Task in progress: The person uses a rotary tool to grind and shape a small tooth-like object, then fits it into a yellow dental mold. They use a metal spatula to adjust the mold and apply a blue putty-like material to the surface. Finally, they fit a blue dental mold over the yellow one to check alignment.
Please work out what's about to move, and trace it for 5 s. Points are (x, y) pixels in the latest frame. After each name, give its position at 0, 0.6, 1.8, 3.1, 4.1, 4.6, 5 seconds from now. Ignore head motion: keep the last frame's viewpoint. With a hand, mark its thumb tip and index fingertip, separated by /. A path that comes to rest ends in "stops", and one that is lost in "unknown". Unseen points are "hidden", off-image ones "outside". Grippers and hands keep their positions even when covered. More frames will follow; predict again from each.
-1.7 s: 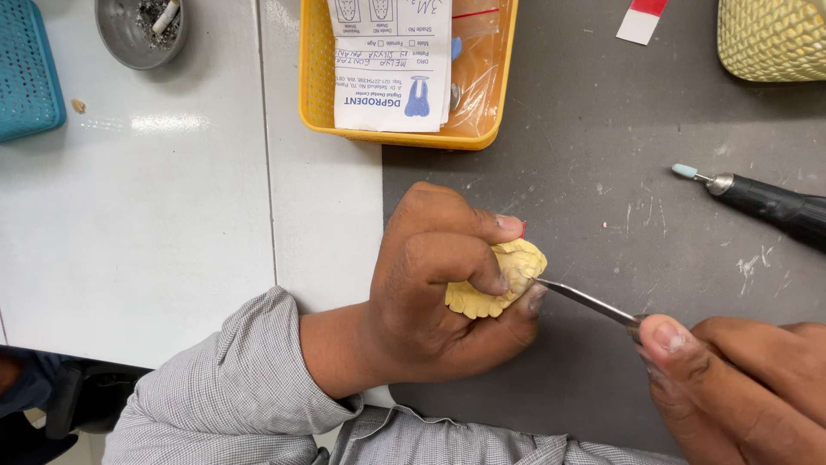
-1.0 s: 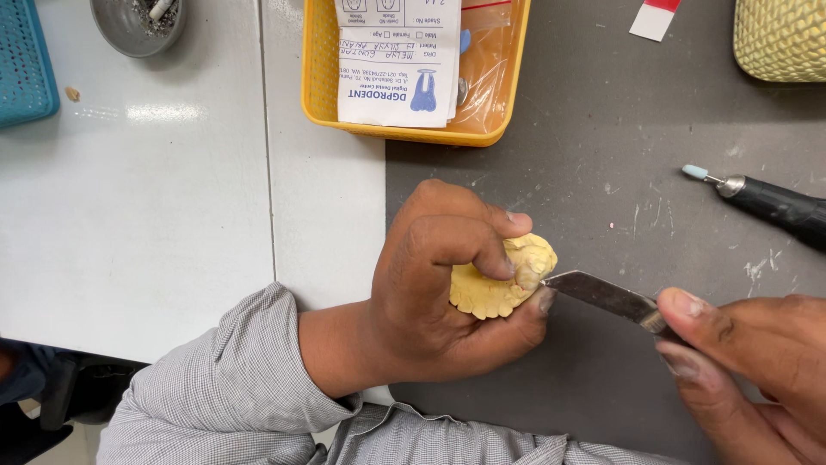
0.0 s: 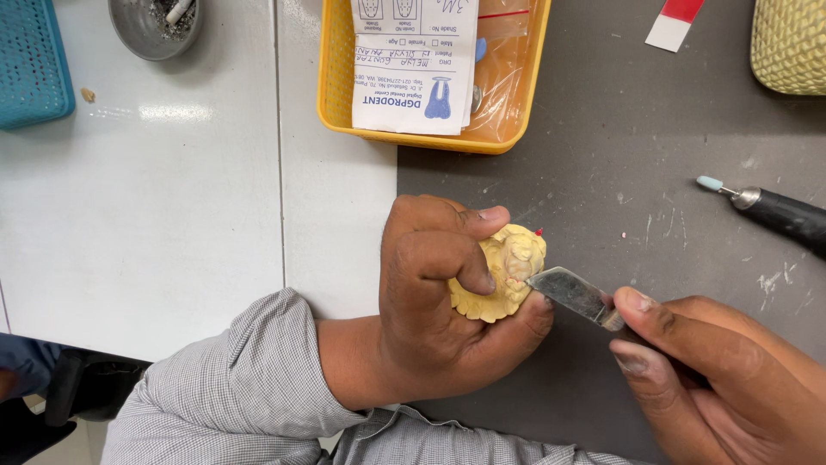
yellow plaster dental model: (498, 274) (510, 285) (557, 315) (552, 309) (586, 312) (595, 327) (599, 334)
wooden-handled knife: (612, 315) (713, 321) (609, 388) outside (687, 312) (674, 313) (676, 309)
small tooth crown: (518, 266) (537, 283) hidden hidden hidden hidden hidden
left hand: (545, 295)/(481, 269) (570, 309)/(510, 244) (580, 342)/(585, 284) (561, 316)/(578, 273) (591, 307)/(599, 283) (597, 321)/(615, 296) (589, 328)/(621, 302)
right hand: (628, 350)/(640, 300) (676, 345)/(725, 294) (605, 349)/(588, 302) (710, 325)/(750, 257) (644, 350)/(623, 312) (650, 363)/(644, 334) (662, 366)/(645, 333)

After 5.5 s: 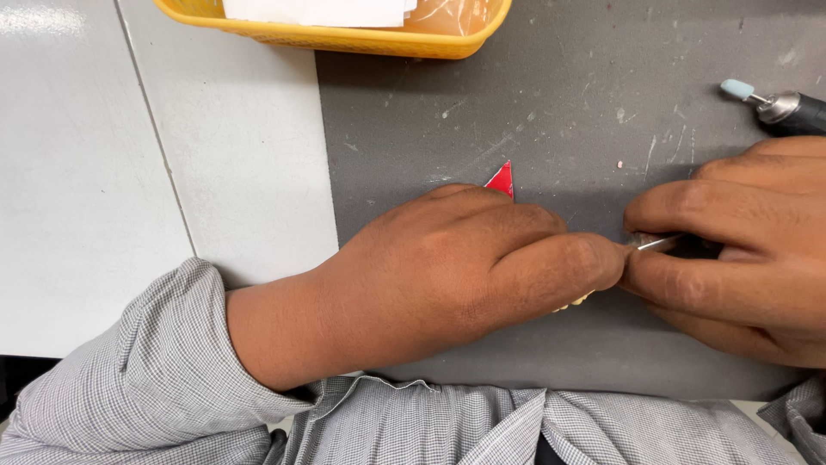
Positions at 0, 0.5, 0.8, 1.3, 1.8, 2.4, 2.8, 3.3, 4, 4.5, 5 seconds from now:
yellow plaster dental model: (577, 301) (530, 255) (534, 257) (534, 253) (535, 245) (542, 248) (525, 218) (564, 222) (608, 170) stops
wooden-handled knife: (653, 242) (616, 351) (606, 339) (602, 338) (606, 330) (599, 350) (680, 240) (794, 159) outside (793, 59) (740, 59)
small tooth crown: hidden hidden hidden hidden hidden hidden (635, 196) (669, 170) (636, 184) hidden hidden
blue and red articulating paper piece: (502, 181) (502, 181) (502, 181) (502, 181) (502, 181) (502, 181) (502, 181) (502, 181) (502, 181) (502, 181) (568, 144)
left hand: (577, 292)/(607, 264) (516, 309)/(562, 193) (522, 315)/(573, 203) (526, 308)/(577, 192) (522, 307)/(582, 188) (528, 305)/(587, 199) (530, 294)/(569, 168) (538, 298)/(613, 145) (638, 197)/(630, 194) (663, 114)/(672, 87) (681, 89)/outside
right hand: (641, 309)/(633, 278) (613, 344)/(577, 282) (617, 328)/(563, 264) (606, 320)/(569, 259) (588, 312)/(574, 259) (574, 331)/(567, 261) (625, 230)/(653, 178) (688, 189)/(683, 147) (812, 129)/outside (594, 170)/(642, 102) (619, 109)/(654, 99)

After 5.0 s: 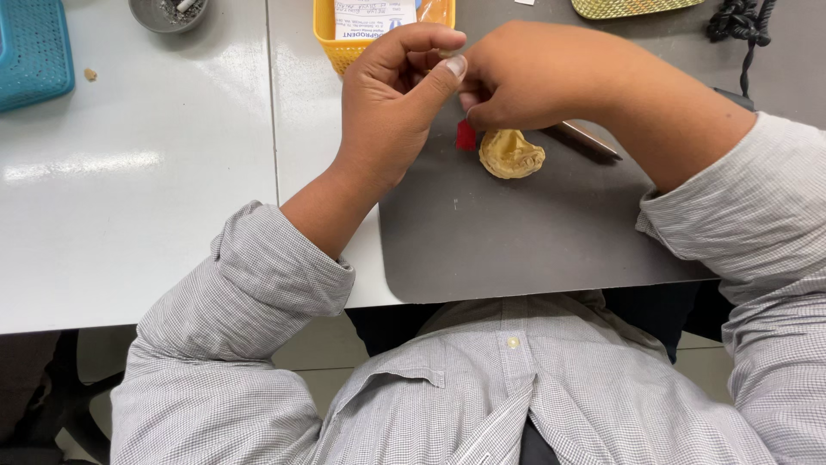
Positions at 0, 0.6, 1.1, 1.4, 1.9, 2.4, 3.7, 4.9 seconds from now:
yellow plaster dental model: (511, 152) (511, 152) (511, 152) (511, 152) (511, 152) (511, 152) (475, 139) (472, 134)
small tooth crown: hidden (457, 103) (467, 116) (469, 118) (471, 126) (472, 134) (492, 146) (491, 143)
blue and red articulating paper piece: (465, 134) (540, 101) (537, 89) (524, 100) (531, 106) (517, 111) (504, 146) (501, 157)
left hand: (458, 66)/(458, 42) (459, 114)/(469, 95) (447, 121)/(467, 97) (469, 134)/(478, 106) (454, 139)/(459, 114) (467, 147)/(460, 127) (488, 157)/(485, 137) (485, 154)/(478, 141)
right hand: (479, 117)/(493, 114) (568, 117)/(574, 106) (553, 101)/(558, 71) (544, 114)/(543, 90) (543, 113)/(550, 93) (535, 117)/(530, 91) (520, 158)/(528, 155) (510, 170)/(525, 174)

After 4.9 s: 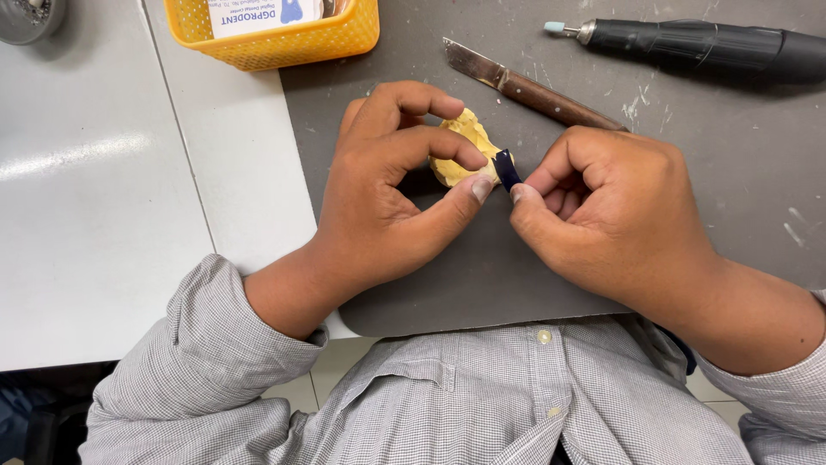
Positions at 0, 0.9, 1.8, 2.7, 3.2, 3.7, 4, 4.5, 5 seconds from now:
yellow plaster dental model: (462, 147) (469, 151) (464, 150) (464, 160) (480, 158) (490, 163) (491, 162) (477, 175) (474, 179)
blue and red articulating paper piece: (506, 169) (504, 172) (497, 176) (522, 174) (509, 155) (516, 152) (517, 160) (515, 171) (507, 184)
left hand: (479, 186)/(468, 169) (487, 192)/(476, 169) (481, 186)/(476, 174) (481, 189)/(473, 178) (477, 190)/(477, 163) (473, 186)/(473, 152) (483, 182)/(472, 158) (484, 211)/(477, 174) (480, 212)/(482, 195)
right hand: (519, 193)/(540, 197) (512, 197)/(536, 201) (512, 196)/(530, 197) (545, 194)/(558, 190) (530, 176)/(547, 171) (536, 170)/(553, 165) (542, 186)/(548, 178) (541, 187)/(542, 184) (535, 194)/(538, 191)

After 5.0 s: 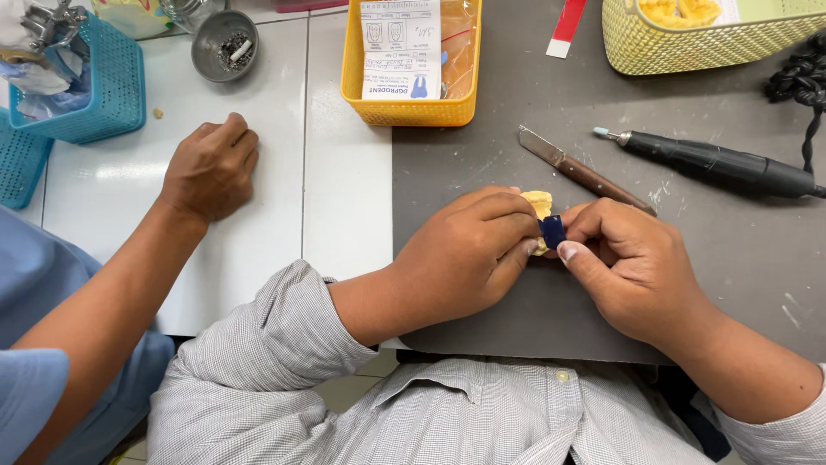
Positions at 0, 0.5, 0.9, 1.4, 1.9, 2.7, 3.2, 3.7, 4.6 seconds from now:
yellow plaster dental model: (537, 217) (538, 225) (535, 237) (529, 234) (534, 228) stops
small tooth crown: hidden hidden (543, 246) (547, 239) (550, 232) (539, 232) (527, 227) (521, 230) (515, 230)
blue and red articulating paper piece: (552, 231) (576, 194) (581, 202) (574, 195) stops
black rotary handpiece: (716, 163) (716, 163) (716, 163) (716, 163) (716, 163) (716, 163) (707, 162) (720, 143) (600, 219)
left hand: (531, 248)/(535, 235) (519, 249)/(540, 237) (528, 229)/(541, 212) (506, 231)/(513, 215) (530, 251)/(519, 217) (533, 248)/(530, 221) (528, 237)/(513, 216) (522, 241)/(507, 222) (519, 238)/(506, 218)
right hand: (568, 247)/(571, 245) (585, 212)/(598, 214) (590, 220)/(602, 215) (553, 267)/(555, 249) (563, 241)/(571, 231) (564, 266)/(557, 234) (678, 169)/(703, 118) (668, 173)/(711, 144) (526, 250)/(601, 207)

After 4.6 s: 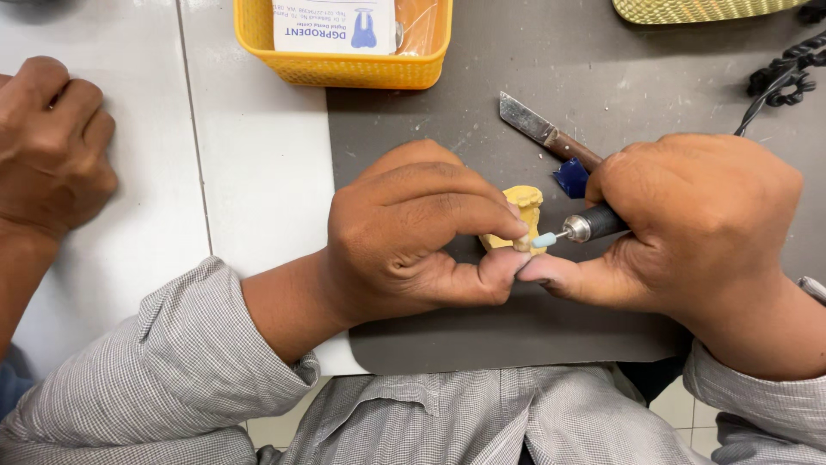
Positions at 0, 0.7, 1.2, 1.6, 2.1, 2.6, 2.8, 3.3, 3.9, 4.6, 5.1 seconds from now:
black rotary handpiece: (613, 218) (613, 216) (612, 217) (607, 221) (606, 222) (605, 225) (606, 227) (610, 228) (608, 226) (607, 229) (649, 241)
left hand: (522, 249)/(514, 229) (527, 259)/(518, 229) (529, 257)/(519, 231) (519, 260)/(509, 231) (523, 257)/(510, 229) (525, 260)/(510, 231) (525, 262)/(511, 230) (523, 265)/(510, 233) (525, 264)/(516, 232) (523, 268)/(514, 236) (532, 283)/(519, 240)
right hand: (516, 253)/(612, 200) (514, 252)/(609, 199) (511, 258)/(612, 197) (504, 260)/(605, 200) (513, 263)/(607, 202) (508, 265)/(609, 204) (509, 268)/(608, 205) (508, 272)/(611, 209) (510, 271)/(606, 205) (512, 278)/(605, 215) (539, 285)/(592, 213)

